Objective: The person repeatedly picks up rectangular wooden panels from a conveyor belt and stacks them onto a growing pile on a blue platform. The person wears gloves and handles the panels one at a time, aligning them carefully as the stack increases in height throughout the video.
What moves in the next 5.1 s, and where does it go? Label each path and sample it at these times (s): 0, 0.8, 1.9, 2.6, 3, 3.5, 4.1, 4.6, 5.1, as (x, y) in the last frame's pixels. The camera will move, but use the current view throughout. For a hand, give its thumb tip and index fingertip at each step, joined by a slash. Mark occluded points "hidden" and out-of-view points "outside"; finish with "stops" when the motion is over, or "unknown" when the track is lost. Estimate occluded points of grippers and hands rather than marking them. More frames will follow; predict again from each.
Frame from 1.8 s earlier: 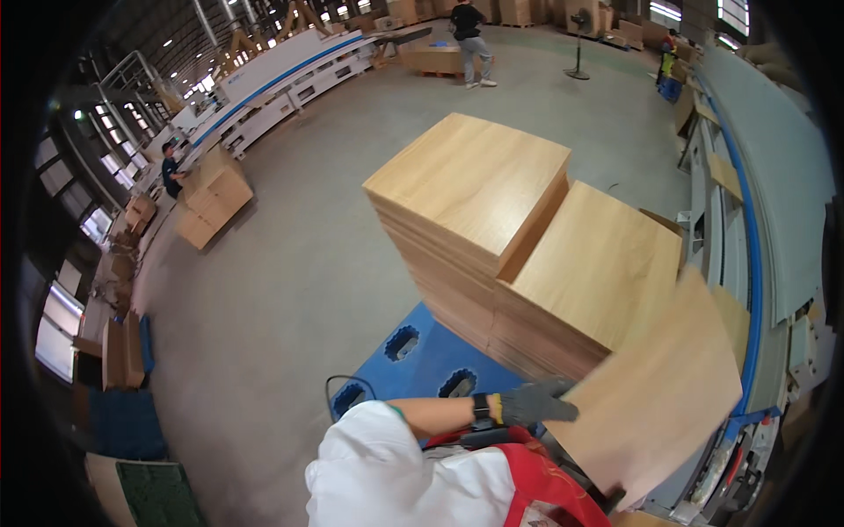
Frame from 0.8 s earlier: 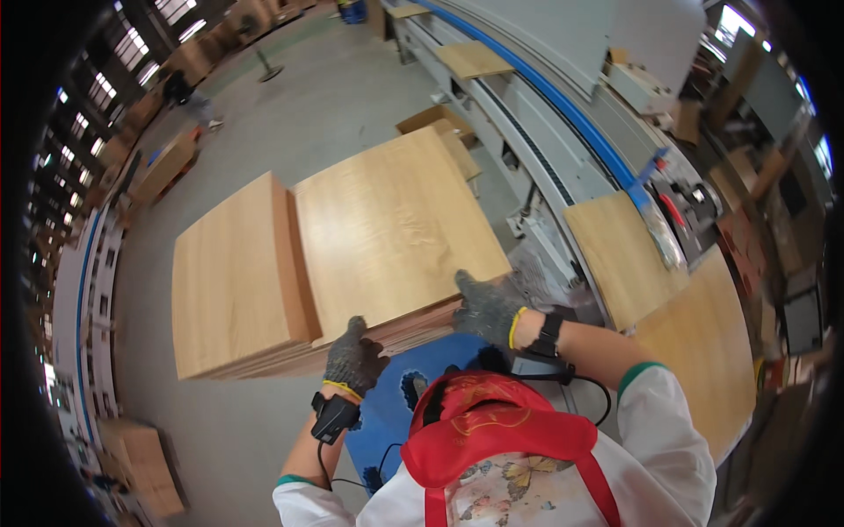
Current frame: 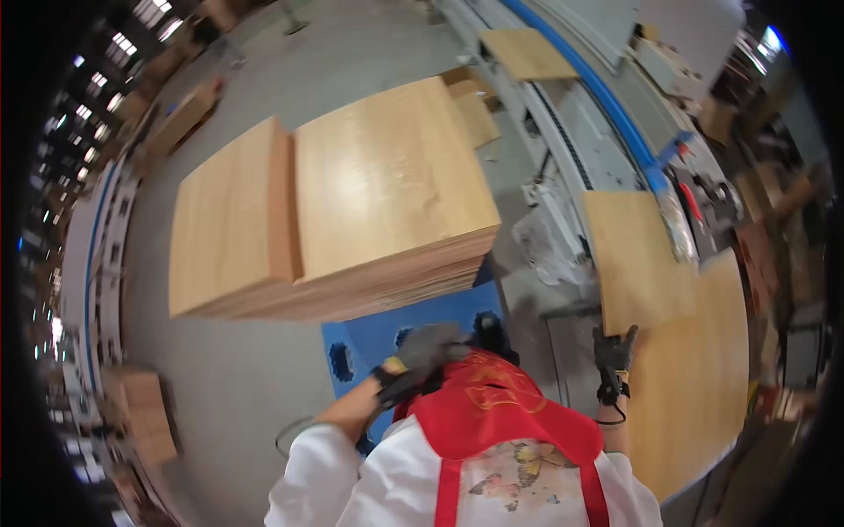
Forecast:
light wooden panel: (640, 261) (603, 294) (371, 178) (391, 167) (391, 167) (391, 167) hidden hidden hidden
light wooden panel: (527, 54) (527, 54) (527, 54) (641, 272) (602, 306) (579, 259) (394, 176) (390, 169) (360, 171)
light wooden panel: outside outside outside outside outside outside outside outside (646, 267)
left hand: (449, 331)/(456, 332) (554, 369)/(545, 343) (371, 279)/(373, 237) (400, 278)/(387, 236) (551, 345)/(535, 342) (520, 355)/(516, 336) (393, 288)/(390, 245) (377, 266)/(375, 224) (474, 321)/(477, 288)
right hand: (632, 325)/(621, 318) (616, 369)/(608, 356) (444, 235)/(432, 265) (638, 332)/(635, 329) (580, 362)/(563, 352) (606, 354)/(594, 342) (461, 250)/(442, 256) (589, 305)/(580, 304) (616, 324)/(603, 330)

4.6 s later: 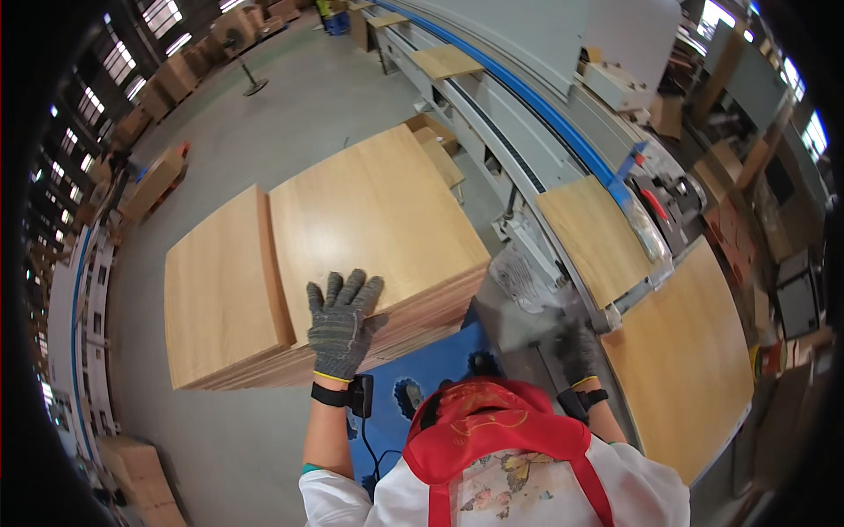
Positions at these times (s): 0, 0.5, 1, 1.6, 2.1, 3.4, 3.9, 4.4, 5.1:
light wooden panel: (373, 227) (344, 232) (344, 232) (344, 232) hidden hidden hidden hidden hidden
light wooden panel: (593, 240) (617, 277) (578, 328) (467, 240) (361, 226) stops
light wooden panel: (446, 62) (446, 62) (446, 62) (446, 62) (446, 62) (446, 62) (621, 281) (586, 319) (438, 215)
left hand: (380, 319)/(374, 281) (477, 356)/(475, 326) (530, 371)/(526, 369) (429, 355)/(399, 303) (370, 323)/(361, 285) (398, 327)/(395, 295) (580, 351)/(572, 349) (559, 365)/(549, 357) (411, 342)/(398, 298)
right hand: (578, 322)/(568, 323) (605, 334)/(594, 342) (627, 364)/(628, 370) (559, 264)/(555, 252) (451, 226)/(457, 208) (556, 151)/(571, 119) (610, 342)/(601, 356) (628, 364)/(617, 373) (524, 241)/(525, 226)

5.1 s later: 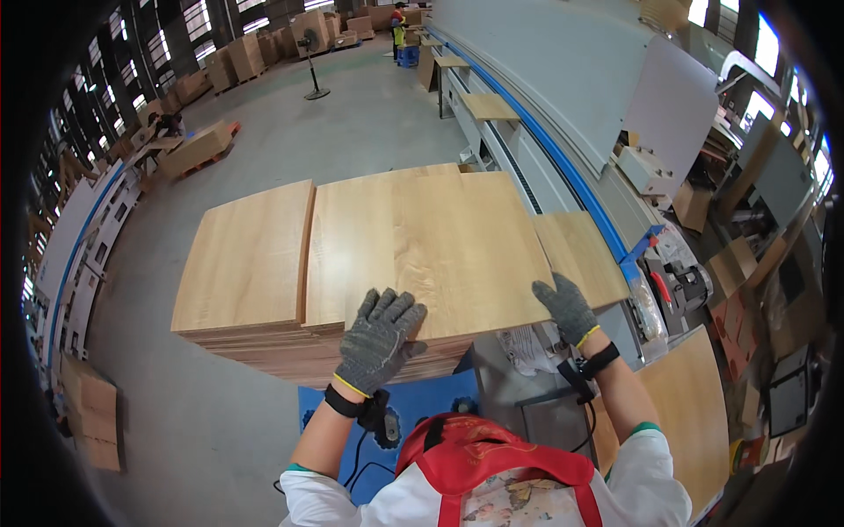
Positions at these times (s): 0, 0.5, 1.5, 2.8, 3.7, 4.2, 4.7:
light wooden panel: (468, 253) (401, 240) (379, 240) hidden hidden hidden hidden
light wooden panel: (583, 257) (583, 257) (617, 341) (402, 241) (406, 234) stops
light wooden panel: (489, 107) (489, 107) (489, 107) (489, 107) (489, 107) (615, 343) (577, 391)
left hand: (420, 350)/(420, 308) (372, 324)/(370, 290) (565, 391)/(557, 389) (369, 335)/(364, 297) (373, 352)/(361, 323) (521, 445)/(522, 425) (520, 432)/(518, 430)
right hand: (536, 289)/(539, 278) (483, 265)/(492, 253) (650, 375)/(655, 384) (494, 263)/(504, 243) (536, 383)/(541, 373) (587, 397)/(580, 399) (589, 444)/(591, 446)

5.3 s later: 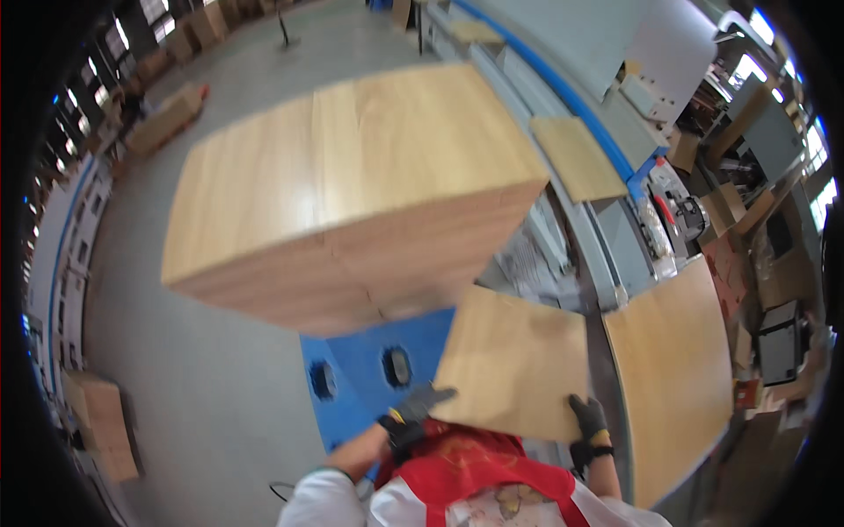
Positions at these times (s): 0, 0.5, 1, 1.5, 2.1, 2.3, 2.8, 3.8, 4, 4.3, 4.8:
light wooden panel: (514, 365) (398, 403) (370, 377) (366, 365) (370, 364) (369, 366) (396, 384) (403, 424) (403, 424) (403, 424) hidden
light wooden panel: (578, 158) (578, 158) (578, 158) (578, 158) (578, 158) (578, 158) (578, 158) (557, 416) (495, 411) (412, 399) (369, 371)
left hand: (449, 399)/(450, 389) (361, 459)/(368, 455) (338, 425)/(341, 426) (344, 406)/(341, 407) (357, 406)/(353, 402) (367, 403)/(366, 397) (411, 389)/(408, 381) (496, 450)/(501, 441) (429, 441)/(449, 431) (409, 416)/(414, 415) (384, 397)/(378, 396)
right hand: (571, 395)/(571, 398) (458, 415)/(464, 415) (401, 384)/(409, 385) (392, 378)/(403, 371) (405, 371)/(407, 369) (421, 367)/(420, 363) (604, 391)/(596, 377) (600, 459)/(595, 448) (550, 439)/(544, 432) (436, 419)/(431, 412) (441, 418)/(437, 413)

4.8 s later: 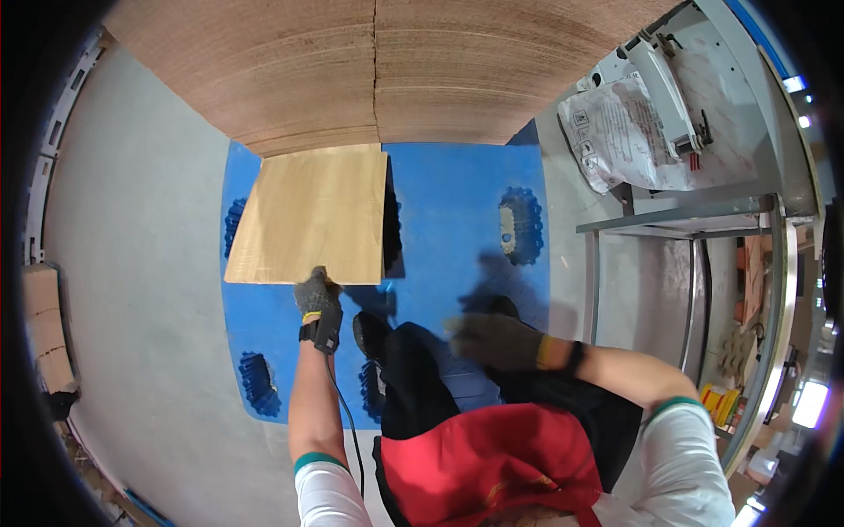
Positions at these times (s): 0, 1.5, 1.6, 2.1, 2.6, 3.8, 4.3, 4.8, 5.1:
light wooden panel: (314, 217) (325, 230) (325, 230) (325, 230) (325, 230) hidden hidden hidden hidden
light wooden panel: (801, 160) (801, 160) (801, 160) (766, 360) (712, 388) (321, 226) (307, 272) stops
light wooden panel: hidden hidden hidden hidden hidden (818, 230) (774, 379) (557, 292) (365, 241)
left hand: (336, 283)/(327, 278) (606, 319)/(595, 279) (666, 373)/(657, 326) (703, 434)/(717, 415) (605, 480)/(612, 461) (404, 266)/(402, 262) (709, 417)/(708, 396) (406, 372)/(404, 336) (297, 300)/(290, 294)
right hand: (459, 352)/(449, 339) (778, 401)/(775, 357) (765, 409)/(756, 374) (724, 435)/(714, 421) (681, 457)/(668, 437) (806, 304)/(802, 288) (693, 444)/(695, 428) (649, 351)/(637, 323) (429, 249)/(427, 242)

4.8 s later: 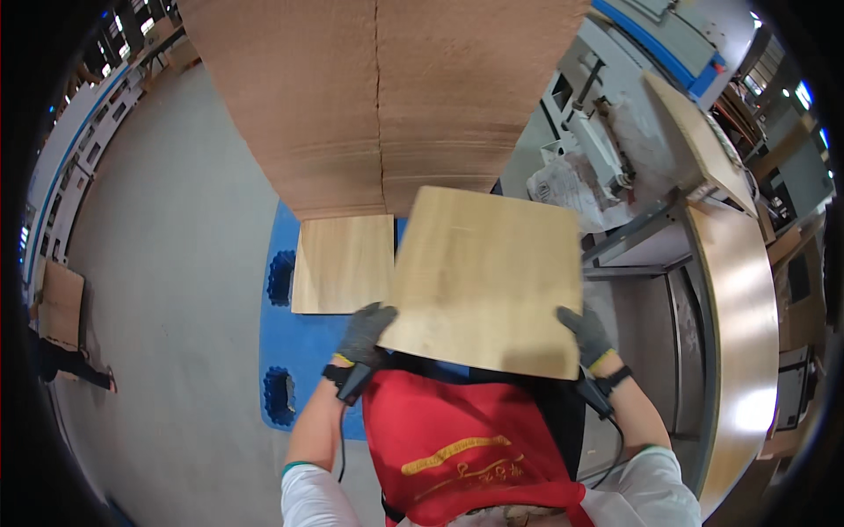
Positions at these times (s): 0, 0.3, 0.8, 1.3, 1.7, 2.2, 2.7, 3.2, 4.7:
light wooden panel: (485, 281) (377, 282) (347, 272) (341, 272) (343, 265) (343, 265) (343, 265) (343, 265) hidden
light wooden panel: (699, 138) (699, 138) (699, 138) (699, 138) (699, 138) (699, 138) (730, 331) (654, 353) (352, 248)
light wooden panel: hidden hidden hidden hidden (678, 95) (678, 95) (678, 95) (678, 95) (722, 240)
left hand: (394, 332)/(394, 309) (325, 320)/(319, 318) (294, 301)/(292, 305) (287, 300)/(270, 301) (410, 296)/(411, 286) (605, 391)/(607, 372) (644, 397)/(653, 380) (569, 426)/(583, 403) (472, 303)/(479, 293)
right hand: (558, 312)/(552, 300) (419, 281)/(419, 279) (388, 284)/(397, 268) (426, 276)/(419, 264) (743, 290)/(710, 251) (736, 352)/(710, 323) (687, 385)/(676, 383) (656, 431)/(644, 413) (722, 323)/(712, 311)

